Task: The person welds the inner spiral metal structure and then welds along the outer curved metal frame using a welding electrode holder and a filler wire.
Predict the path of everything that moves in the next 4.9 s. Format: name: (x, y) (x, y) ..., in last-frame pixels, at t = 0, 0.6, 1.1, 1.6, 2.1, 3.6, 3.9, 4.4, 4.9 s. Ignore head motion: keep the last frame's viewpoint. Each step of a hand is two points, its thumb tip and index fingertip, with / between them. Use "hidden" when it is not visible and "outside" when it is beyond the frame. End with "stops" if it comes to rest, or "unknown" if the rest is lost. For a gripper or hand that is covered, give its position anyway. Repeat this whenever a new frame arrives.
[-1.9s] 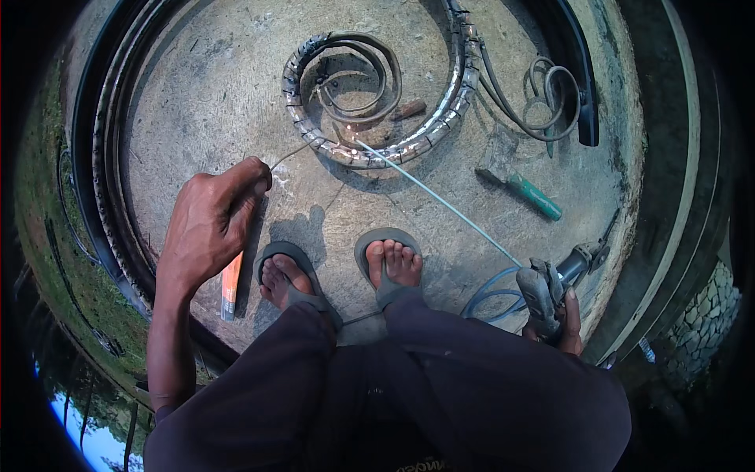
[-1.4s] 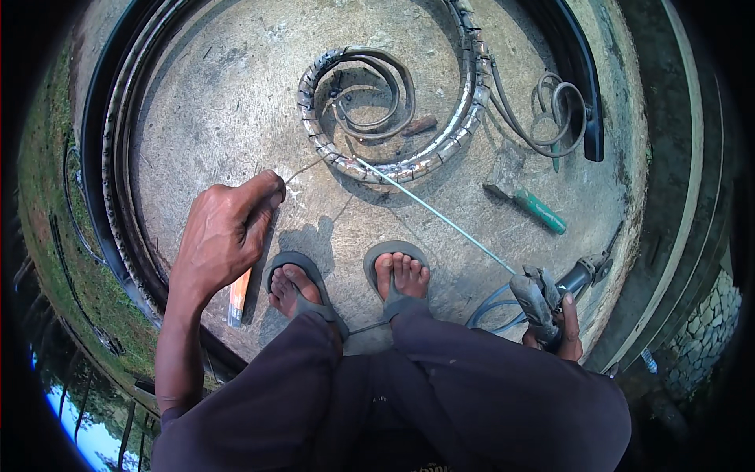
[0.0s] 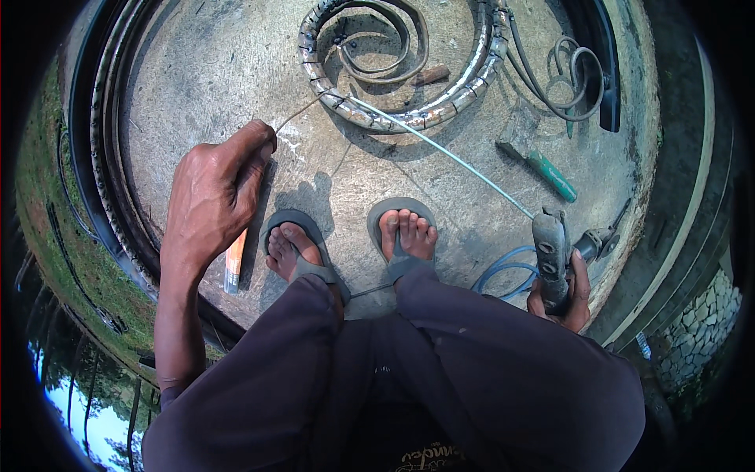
welding electrode holder with electrode: (551, 257) (540, 262) (542, 260) (539, 261) (543, 247) (530, 248) (529, 248) (530, 242) (522, 236)
thin filler wire: (293, 116) (294, 126) (293, 123) (295, 125) (282, 107) (286, 117) (286, 117) (276, 104) (281, 107)
left hand: (262, 159)/(266, 144) (254, 170)/(264, 151) (247, 174)/(263, 149) (258, 163)/(265, 151) (248, 150)/(251, 139) (249, 161)/(257, 145) (258, 163)/(259, 143) (245, 147)/(247, 134) (249, 153)/(252, 137)
right hand: (539, 285)/(579, 249) (533, 290)/(568, 254) (537, 290)/(571, 255) (534, 289)/(566, 252) (536, 280)/(574, 242) (530, 279)/(562, 240) (529, 281)/(561, 240) (531, 267)/(567, 232) (529, 267)/(561, 227)

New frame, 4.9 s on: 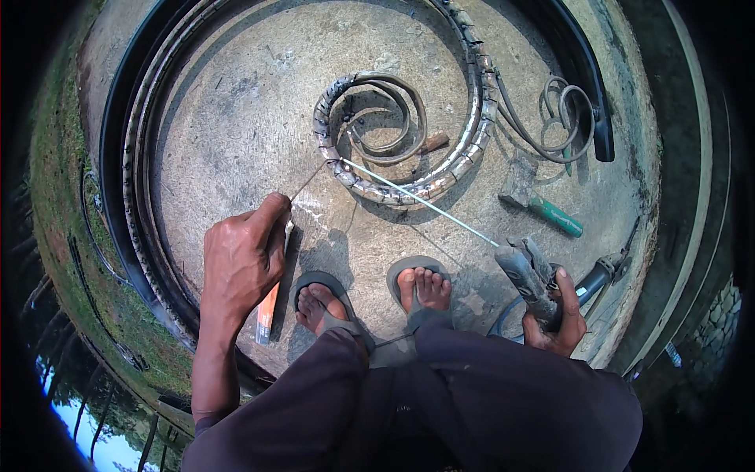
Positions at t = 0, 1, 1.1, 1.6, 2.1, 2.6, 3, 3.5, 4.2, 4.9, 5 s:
welding electrode holder with electrode: (528, 281) (527, 280) (526, 280) (533, 268) (521, 269) (528, 268) (520, 268) (540, 247) (521, 240) (514, 240) (512, 241)
thin filler wire: (304, 184) (304, 185) (303, 186) (301, 165) (299, 174) (297, 168) (299, 176) (292, 143) (294, 135) (300, 139) (301, 142)
left hand: (280, 225)/(281, 211) (285, 226)/(281, 211) (281, 224)/(281, 209) (269, 207)/(273, 191) (275, 213)/(275, 203) (271, 210)/(272, 198) (275, 217)/(275, 199) (263, 189)/(268, 174) (271, 177)/(272, 164) (278, 174)/(277, 165) (278, 177)/(278, 170)
right hand: (538, 307)/(562, 269) (539, 305)/(562, 266) (538, 304)/(562, 266) (534, 295)/(564, 258) (528, 303)/(551, 259) (531, 303)/(558, 259) (529, 305)/(551, 259) (532, 285)/(566, 245) (522, 277)/(552, 237) (519, 277)/(548, 234) (514, 279)/(545, 234)

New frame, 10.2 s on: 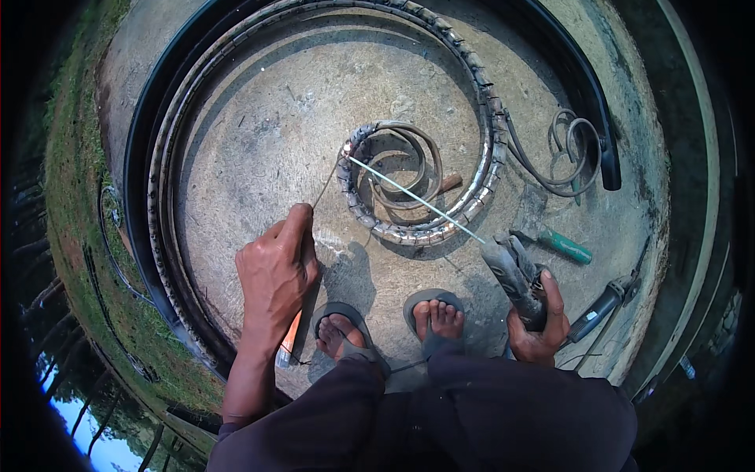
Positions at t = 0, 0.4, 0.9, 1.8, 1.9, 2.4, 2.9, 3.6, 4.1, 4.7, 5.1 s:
welding electrode holder with electrode: (516, 278) (532, 265) (525, 262) (521, 267) (527, 272) (520, 266) (513, 264) (523, 268) (524, 261) (530, 270) (529, 259)
thin filler wire: (323, 189) (326, 181) (328, 176) (332, 177) (336, 175) (333, 173) (335, 173) (330, 175) (338, 167) stops
left hand: (304, 226)/(304, 219) (307, 218)/(307, 209) (314, 205)/(313, 196) (319, 207)/(320, 193) (320, 208)/(321, 196) (320, 200)/(320, 194) (321, 202)/(319, 194) (316, 205)/(315, 197) (327, 188)/(326, 182) (324, 195)/(324, 188) (325, 193)/(325, 178)

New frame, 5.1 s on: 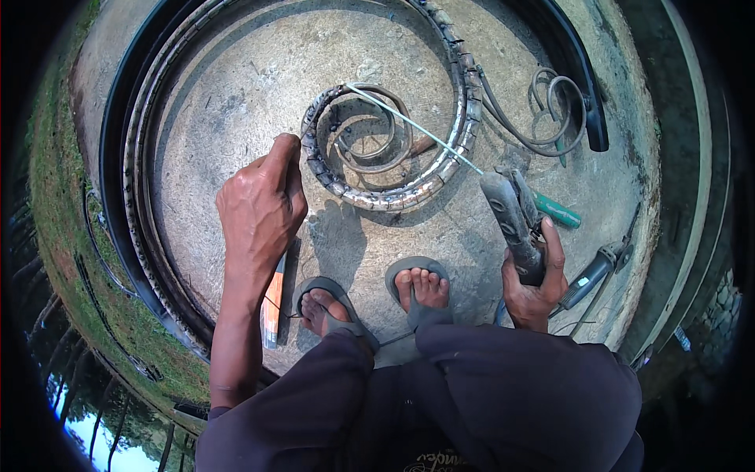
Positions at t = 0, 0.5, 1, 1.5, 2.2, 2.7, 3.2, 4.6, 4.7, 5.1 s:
welding electrode holder with electrode: (513, 223) (505, 221) (505, 225) (503, 223) (511, 231) (498, 228) (498, 227) (497, 230) (497, 230) (490, 226)
thin filler wire: (303, 135) (310, 130) (317, 124) (317, 124) (301, 156) (301, 151) (301, 145) stops
left hand: (292, 163)/(291, 148) (297, 161)/(298, 143) (300, 164)/(299, 153) (303, 158)/(302, 150) (291, 187)/(289, 176) (291, 181)/(290, 170) stops
right hand: (513, 257)/(544, 221) (509, 255)/(539, 219) (509, 255)/(539, 221) (505, 252)/(538, 217) (511, 263)/(541, 227) (504, 256)/(536, 222) (504, 259)/(533, 222) (503, 257)/(532, 223) (502, 257)/(532, 222) (499, 256)/(526, 219)

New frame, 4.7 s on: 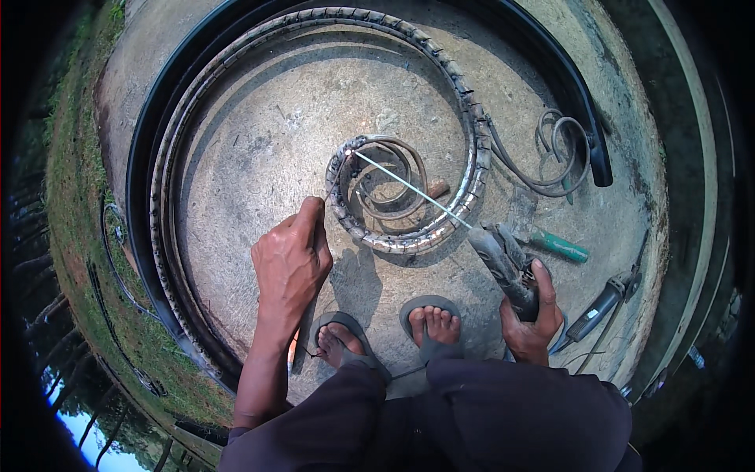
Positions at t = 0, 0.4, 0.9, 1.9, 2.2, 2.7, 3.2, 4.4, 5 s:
welding electrode holder with electrode: (504, 269) (497, 265) (527, 271) (500, 268) (494, 267) (487, 268) (487, 267) (489, 251) (485, 257)
thin filler wire: (328, 191) (329, 190) (291, 178) (317, 200) (318, 200) (320, 201) (317, 204) (315, 203) (299, 226)
left hand: (317, 220)/(316, 212) (316, 222)/(315, 209) (282, 219)/(281, 210) (306, 231)/(302, 222) (305, 229)/(303, 221) (307, 232)/(305, 225) (307, 229)/(304, 225) (305, 232)/(303, 225) (278, 264)/(276, 259)
right hand: (509, 294)/(536, 260) (507, 293)/(530, 258) (511, 294)/(555, 260) (501, 299)/(529, 263) (500, 296)/(527, 260) (497, 296)/(524, 260) (497, 299)/(523, 261) (483, 302)/(505, 256) (477, 307)/(494, 264)

